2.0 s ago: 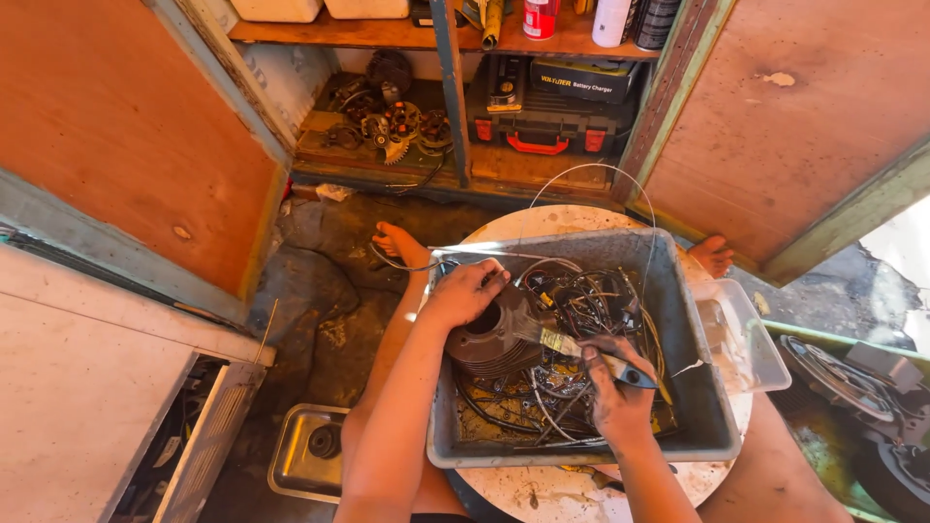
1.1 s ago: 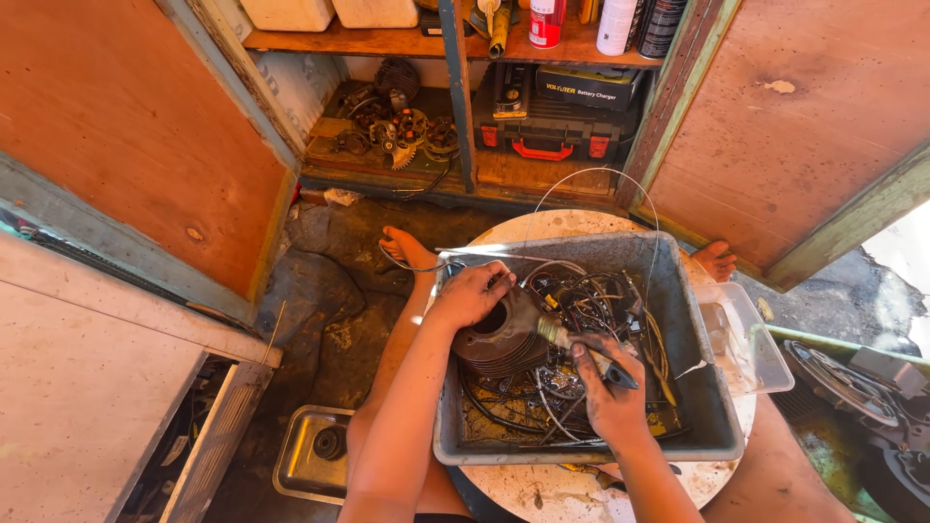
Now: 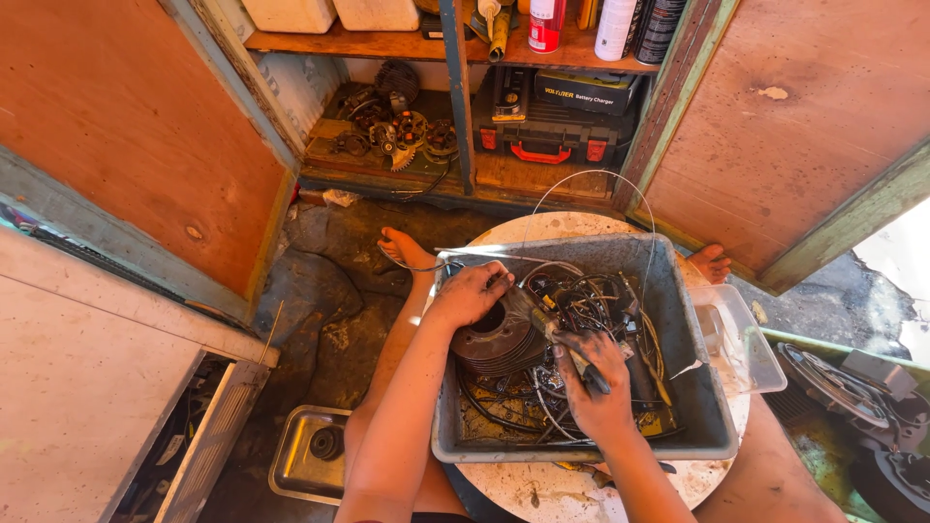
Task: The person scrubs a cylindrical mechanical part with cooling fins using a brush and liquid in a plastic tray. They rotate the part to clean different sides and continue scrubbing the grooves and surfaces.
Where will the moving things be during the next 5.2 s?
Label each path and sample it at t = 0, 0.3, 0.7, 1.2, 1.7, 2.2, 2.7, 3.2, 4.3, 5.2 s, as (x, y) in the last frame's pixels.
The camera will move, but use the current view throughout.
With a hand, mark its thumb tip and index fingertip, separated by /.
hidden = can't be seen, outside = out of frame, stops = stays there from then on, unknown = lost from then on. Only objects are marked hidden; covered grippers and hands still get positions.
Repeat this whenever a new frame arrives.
paintbrush with dark handle: (567, 349) (567, 354) (542, 363) (561, 364) (555, 348) (533, 370) (593, 342) (589, 351) (572, 351) (595, 355)
right hand: (561, 354)/(554, 344) (562, 358)/(554, 351) (548, 370)/(539, 362) (572, 365)/(561, 362) (553, 360)/(547, 355) (546, 376)/(535, 370) (601, 351)/(594, 346) (599, 349)/(592, 346) (578, 352)/(566, 346) (598, 348)/(585, 352)

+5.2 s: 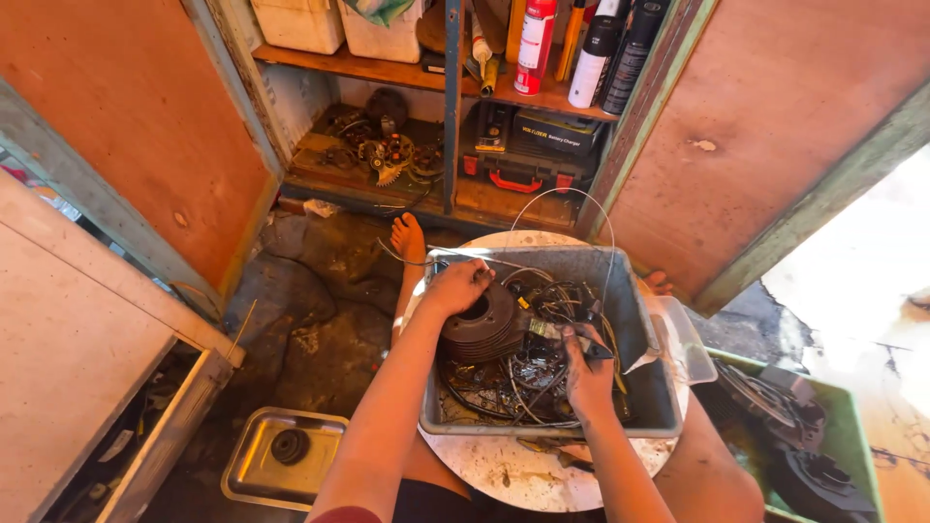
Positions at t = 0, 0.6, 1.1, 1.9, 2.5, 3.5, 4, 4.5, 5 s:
paintbrush with dark handle: (567, 336) (557, 355) (564, 334) (575, 331) (487, 254) (488, 281) (469, 308) (491, 259) (516, 270)
left hand: (493, 276)/(487, 279) (488, 277)/(485, 282) (487, 278)/(485, 281) (483, 259)/(480, 268) (438, 233)/(458, 236) (419, 233)/(450, 231) stops
right hand: (570, 329)/(558, 334) (563, 341)/(554, 348) (566, 334)/(560, 335) (574, 325)/(579, 322) (474, 249)/(474, 254) (487, 268)/(489, 277) (466, 311)/(465, 321) (480, 254)/(493, 268) (513, 268)/(512, 272)

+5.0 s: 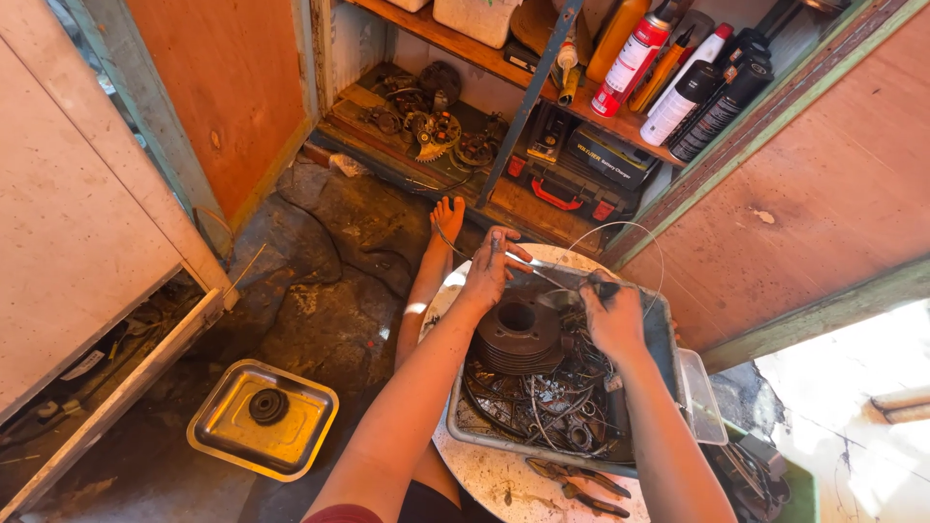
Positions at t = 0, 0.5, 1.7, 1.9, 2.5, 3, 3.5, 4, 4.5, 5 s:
paintbrush with dark handle: (581, 295) (555, 304) (573, 343) (599, 322) (634, 357) (618, 374) (592, 366) (576, 345) (604, 341) (601, 341)
left hand: (494, 231)/(518, 239) (497, 233)/(520, 241) (497, 233)/(520, 242) (501, 234)/(522, 243) (560, 288)/(546, 288) (564, 286)/(549, 292) (559, 285)/(548, 288) (549, 275)/(546, 284) stops
right hand: (580, 292)/(575, 295) (563, 279)/(550, 296) (575, 338)/(566, 345) (587, 319)/(589, 317) (651, 362)/(645, 359) (635, 376)/(621, 372) (607, 364)/(590, 365) (579, 345)/(573, 337) (603, 346)/(591, 348) (606, 348)/(595, 342)

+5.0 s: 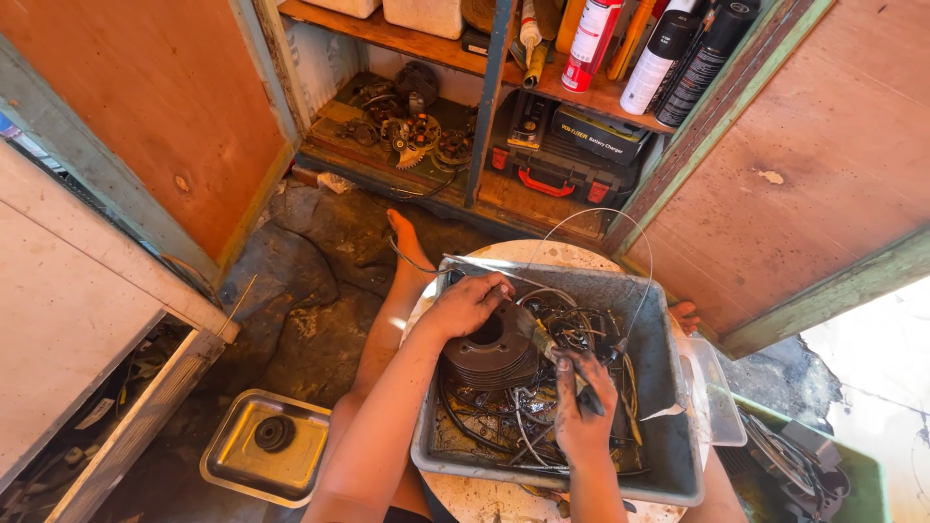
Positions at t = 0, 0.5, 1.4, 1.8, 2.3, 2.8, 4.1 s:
paintbrush with dark handle: (558, 359) (553, 375) (585, 384) (563, 397) (550, 398) (531, 391) (574, 386)
right hand: (563, 367)/(552, 360) (571, 371)/(556, 367) (597, 367)/(585, 381) (583, 381)/(572, 385) (573, 382)/(560, 391) (541, 389)/(534, 390) (590, 371)/(575, 378)

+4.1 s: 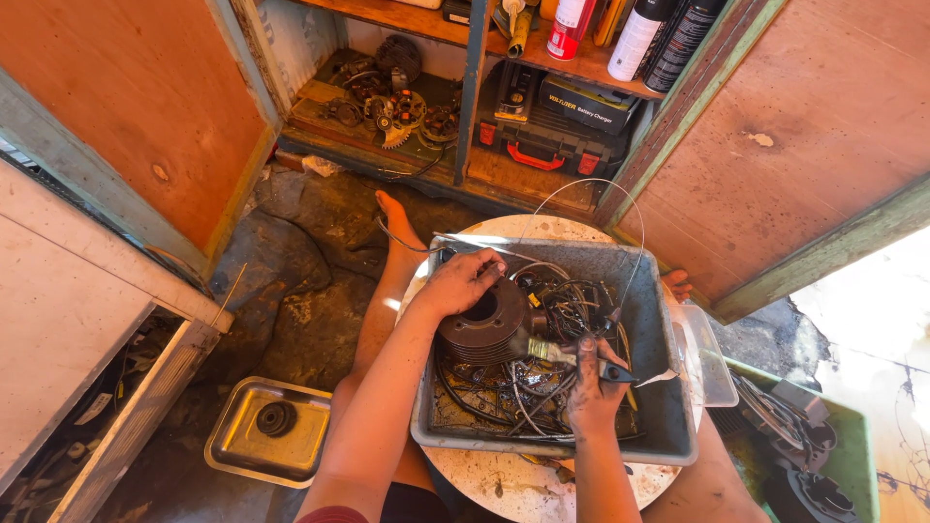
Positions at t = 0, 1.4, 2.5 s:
paintbrush with dark handle: (568, 357) (562, 387) (572, 380)
right hand: (584, 342)/(569, 350) (550, 396)/(558, 384) (574, 374)/(566, 377)

